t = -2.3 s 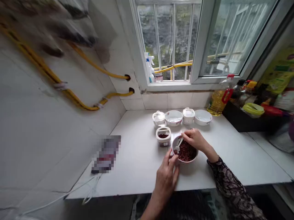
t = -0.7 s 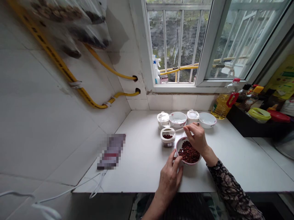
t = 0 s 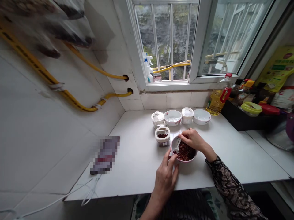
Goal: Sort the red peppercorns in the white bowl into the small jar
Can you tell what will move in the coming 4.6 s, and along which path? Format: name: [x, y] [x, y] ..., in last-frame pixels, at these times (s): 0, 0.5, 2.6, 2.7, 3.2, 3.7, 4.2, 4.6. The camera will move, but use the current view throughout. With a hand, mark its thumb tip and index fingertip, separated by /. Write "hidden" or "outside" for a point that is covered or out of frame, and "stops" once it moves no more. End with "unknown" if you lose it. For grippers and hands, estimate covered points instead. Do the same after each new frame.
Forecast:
small white plastic spoon: [179, 144] [180, 140] [182, 139] [183, 137] [179, 144] [182, 140] [170, 127] [180, 133]
right hand: [179, 134]/[187, 141] [184, 130]/[189, 137] [185, 130]/[190, 138] [185, 130]/[191, 138] [182, 134]/[189, 142] [185, 130]/[192, 139] [176, 122]/[179, 131] [185, 123]/[189, 131]

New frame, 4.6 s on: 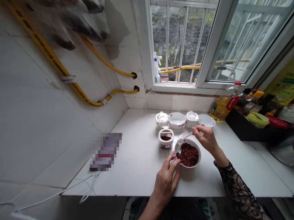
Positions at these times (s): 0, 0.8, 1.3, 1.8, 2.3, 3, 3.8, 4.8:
small white plastic spoon: [185, 137] [184, 144] [182, 148] [185, 145] [186, 143] [182, 130] [185, 141] [185, 145]
right hand: [191, 128]/[194, 137] [188, 135]/[193, 144] [185, 138]/[192, 147] [190, 135]/[196, 144] [190, 133]/[195, 142] [187, 122]/[191, 132] [188, 134]/[193, 143] [190, 134]/[197, 142]

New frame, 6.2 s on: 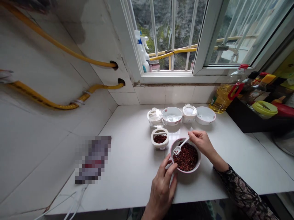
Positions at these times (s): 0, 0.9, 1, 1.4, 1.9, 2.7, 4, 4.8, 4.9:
small white plastic spoon: [182, 144] [183, 143] [182, 145] [182, 147] [183, 145] [166, 135] [183, 146] [176, 131] [171, 131]
right hand: [187, 131]/[194, 141] [188, 133]/[193, 143] [185, 137]/[190, 145] [185, 137]/[194, 147] [188, 132]/[195, 142] [171, 130]/[174, 136] [186, 135]/[194, 143] [184, 122]/[187, 133] [180, 124]/[183, 134]

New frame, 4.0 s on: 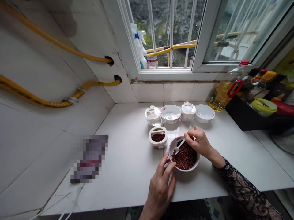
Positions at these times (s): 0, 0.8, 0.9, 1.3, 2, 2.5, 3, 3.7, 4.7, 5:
small white plastic spoon: [181, 144] [174, 130] [169, 129] [179, 134] [178, 148] [180, 145] [173, 129] [180, 141] [181, 143] [179, 134]
right hand: [185, 133]/[193, 142] [183, 120]/[186, 131] [178, 122]/[181, 132] [187, 124]/[191, 135] [181, 135]/[190, 145] [184, 131]/[192, 141] [181, 120]/[183, 130] [184, 132]/[191, 141] [185, 130]/[192, 140] [185, 123]/[189, 134]

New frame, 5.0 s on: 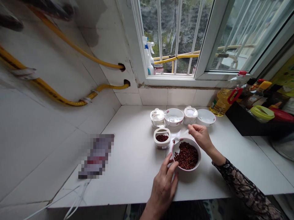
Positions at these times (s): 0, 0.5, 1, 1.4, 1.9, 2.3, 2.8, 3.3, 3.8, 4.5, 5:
small white plastic spoon: [182, 135] [175, 132] [180, 148] [183, 146] [184, 152] [186, 146] [181, 133] [183, 137] [184, 156] [191, 147] [188, 146]
right hand: [188, 125]/[192, 135] [181, 126]/[185, 136] [181, 138]/[188, 146] [186, 133]/[194, 143] [185, 140]/[194, 147] [189, 134]/[197, 142] [189, 124]/[192, 134] [187, 133]/[190, 141] [187, 154]/[192, 163] [193, 142]/[197, 151] [195, 139]/[200, 149]

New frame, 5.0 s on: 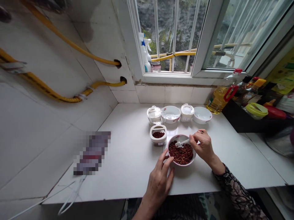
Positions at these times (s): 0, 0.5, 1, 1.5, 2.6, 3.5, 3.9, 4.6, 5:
small white plastic spoon: [184, 142] [183, 143] [184, 141] [185, 141] [170, 130] [182, 141] [183, 140] [181, 144] [182, 141]
right hand: [191, 135]/[195, 145] [189, 134]/[194, 144] [190, 131]/[196, 141] [191, 133]/[196, 142] [178, 123]/[182, 133] [186, 132]/[194, 139] [187, 131]/[194, 139] [185, 134]/[194, 140] [187, 131]/[192, 139]

